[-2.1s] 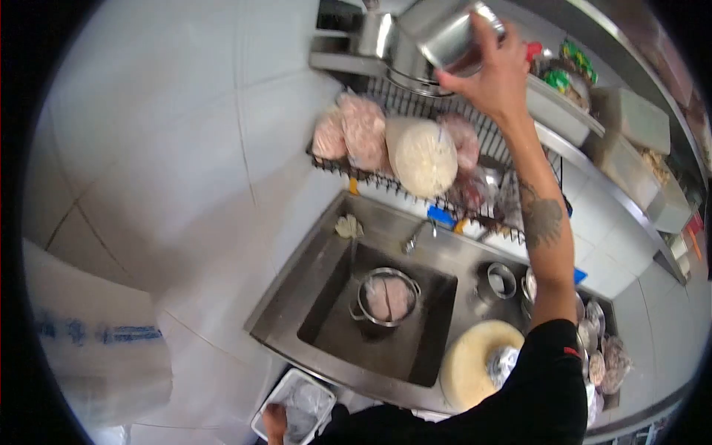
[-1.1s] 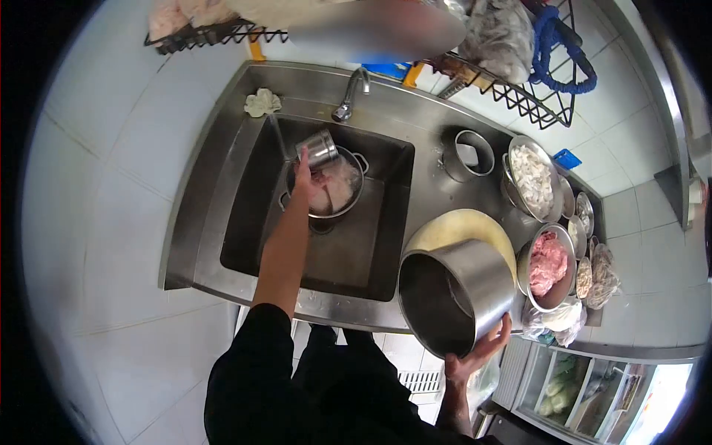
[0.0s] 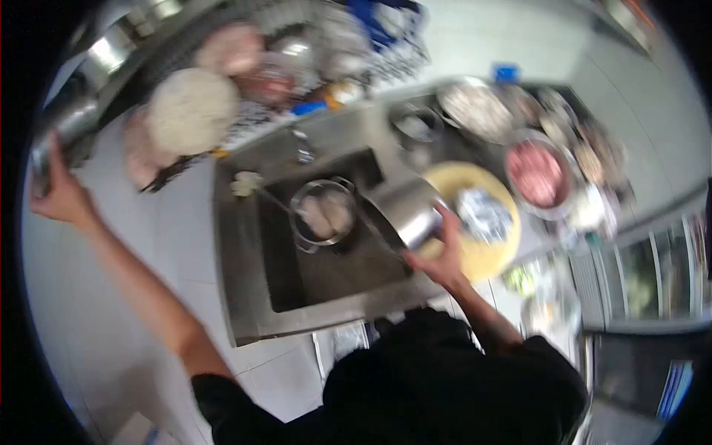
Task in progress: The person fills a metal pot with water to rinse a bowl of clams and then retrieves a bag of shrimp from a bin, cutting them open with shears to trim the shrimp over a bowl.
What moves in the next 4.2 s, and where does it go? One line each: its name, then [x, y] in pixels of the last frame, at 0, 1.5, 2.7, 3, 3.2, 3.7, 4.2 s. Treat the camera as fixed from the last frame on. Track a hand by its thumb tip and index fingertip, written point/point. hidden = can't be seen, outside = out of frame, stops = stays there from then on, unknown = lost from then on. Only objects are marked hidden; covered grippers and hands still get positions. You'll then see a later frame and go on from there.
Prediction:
large steel pot: [403, 216] [468, 240] stops
thin white plastic bag: [483, 215] [483, 207] [438, 193] [448, 185] [447, 191] [463, 196] [449, 177]
left hand: [64, 139]/[48, 146] [489, 194]/[484, 169] [479, 154]/[467, 150] [470, 172]/[467, 168] [461, 169]/[450, 164] [457, 187]/[463, 178] [442, 158]/[447, 153]
right hand: [409, 251]/[436, 204] [499, 180]/[495, 171] [465, 174]/[474, 156] [483, 151]/[485, 144] [488, 158]/[485, 148] [501, 158]/[496, 151] [488, 165]/[485, 157]

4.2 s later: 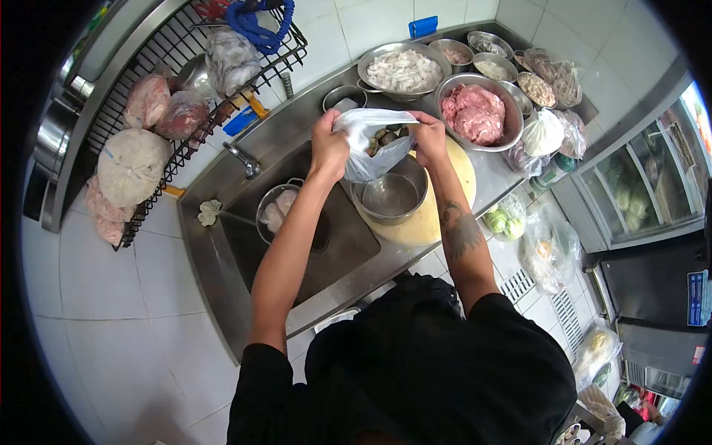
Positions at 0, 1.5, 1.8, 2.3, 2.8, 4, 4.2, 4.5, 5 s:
thin white plastic bag: [374, 142] [392, 176] [380, 182] [397, 170] [369, 178] [377, 166] [376, 155] [378, 168] [381, 169]
bunch of dark clams: [386, 138] hidden hidden [369, 202] stops
left hand: [348, 127]/[349, 120] [376, 158]/[375, 155] [367, 148]/[364, 147] [387, 147]/[384, 143] [347, 139]/[345, 140] [349, 153]/[346, 152] [340, 144]/[340, 145] [356, 141]/[355, 144] [364, 133]/[361, 135]
right hand: [405, 118]/[400, 111] [388, 133]/[389, 135] [414, 181]/[412, 165] [408, 202]/[415, 191] [417, 169]/[415, 167] [405, 136]/[412, 144] [418, 131]/[426, 139] [427, 137]/[434, 138] [403, 169]/[407, 167]

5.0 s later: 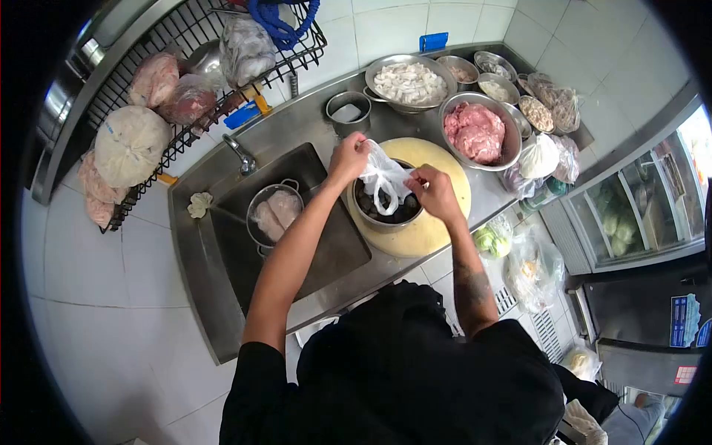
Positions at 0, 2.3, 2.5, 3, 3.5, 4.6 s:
large steel pot: [388, 199] [365, 200] [337, 200] [297, 205] [282, 179] [266, 178]
bunch of dark clams: [389, 205] [349, 212] [314, 209] [281, 196] [272, 171] [258, 171]
left hand: [370, 141]/[366, 142] [367, 422]/[368, 424] [237, 344]/[236, 341] [256, 167]/[237, 167] [258, 178]/[261, 183] [262, 195]/[265, 196]
right hand: [406, 180]/[411, 178] [390, 200]/[390, 201] [364, 209]/[363, 212] [315, 205]/[318, 210] [296, 183]/[299, 189] [287, 165]/[303, 160]

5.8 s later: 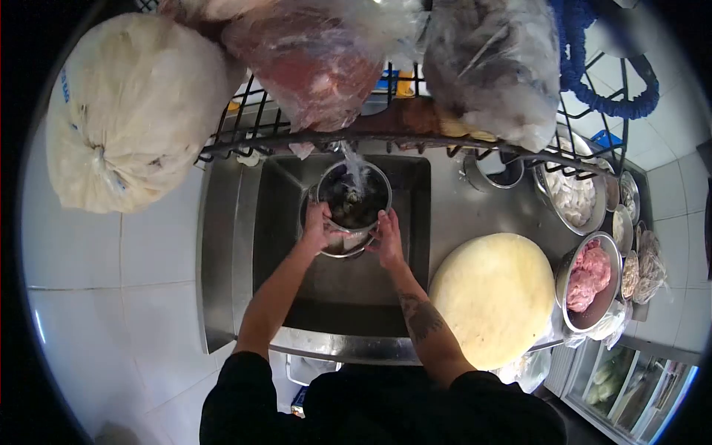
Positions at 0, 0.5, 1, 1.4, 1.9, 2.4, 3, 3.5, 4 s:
large steel pot: [354, 196] [355, 194] [371, 182] [390, 178] [381, 190] [372, 196] [362, 192] [352, 194] [359, 192]
bunch of dark clams: [354, 202] [353, 196] hidden hidden hidden [373, 198] [360, 195] [347, 198] [355, 195]
left hand: [326, 200]/[327, 199] [331, 207]/[319, 189] [367, 176]/[349, 163] [418, 183]/[392, 160] [385, 192]/[368, 177] [313, 191]/[316, 185] [270, 346]/[272, 341] [272, 363]/[272, 357] [271, 360]/[272, 353]
right hand: [385, 210]/[390, 206] [378, 200]/[372, 189] [374, 191]/[396, 159] [360, 216]/[365, 174] [352, 219]/[365, 184] [384, 214]/[384, 204] [383, 207]/[388, 197] [370, 210]/[383, 196] [379, 208]/[393, 193]

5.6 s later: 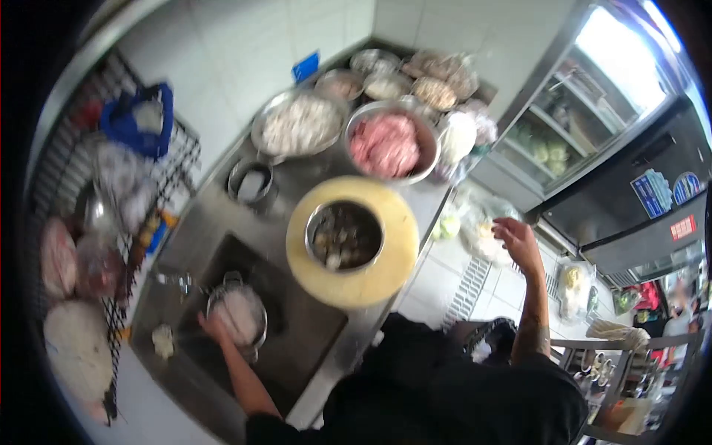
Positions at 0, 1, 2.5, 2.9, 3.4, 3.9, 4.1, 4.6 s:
translucent plastic salt container: hidden outside [461, 302] [425, 317] [430, 290] [424, 291] [418, 288] [431, 310]
round orange lid: hidden outside [446, 273] [396, 234] [386, 221] stops
left hand: [210, 309]/[202, 308] [339, 353]/[318, 369] [427, 325]/[416, 300] [425, 352]/[413, 324] [422, 327]/[412, 304] [419, 328]/[412, 300] [415, 329]/[407, 301] [432, 347]/[421, 324]
right hand: [498, 223]/[495, 218] outside [496, 268]/[462, 299] [437, 247]/[397, 233] [448, 298]/[439, 305] [432, 282]/[424, 288] [344, 236]/[338, 237] [324, 233]/[318, 235]

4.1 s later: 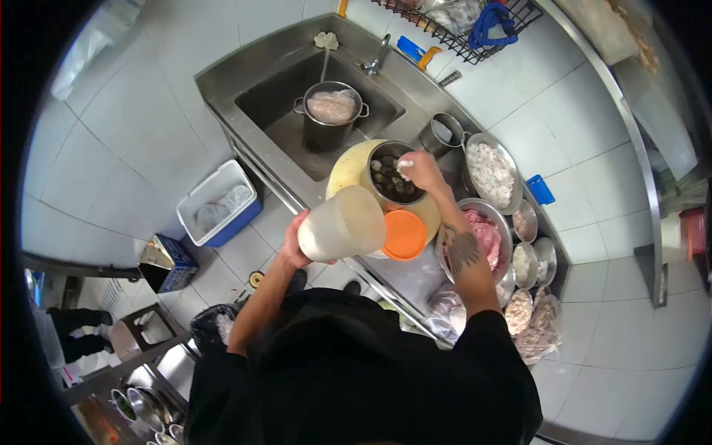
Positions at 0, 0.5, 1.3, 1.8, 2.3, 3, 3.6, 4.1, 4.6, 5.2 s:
translucent plastic salt container: [342, 225] [314, 236] [304, 233] [270, 249] [262, 256] [255, 260] [261, 258] [257, 260] [271, 249] [353, 250]
round orange lid: [403, 235] [403, 235] [403, 235] [403, 235] [403, 235] [403, 235] [403, 235] [403, 235] [400, 237] [387, 250]
left hand: [303, 209]/[331, 213] [277, 223]/[303, 224] [265, 226]/[295, 222] [233, 250]/[257, 242] [225, 258]/[249, 250] [220, 266]/[245, 254] [224, 261]/[249, 252] [222, 262]/[247, 254] [236, 250]/[264, 242] [338, 212]/[361, 227]
right hand: [403, 166]/[403, 163] [407, 153]/[406, 150] [387, 189]/[379, 156] [384, 181]/[386, 157] [385, 185]/[378, 154] [382, 186]/[375, 161] [386, 182]/[379, 159] [392, 156]/[397, 153] [395, 231]/[408, 213] [394, 290]/[385, 235]

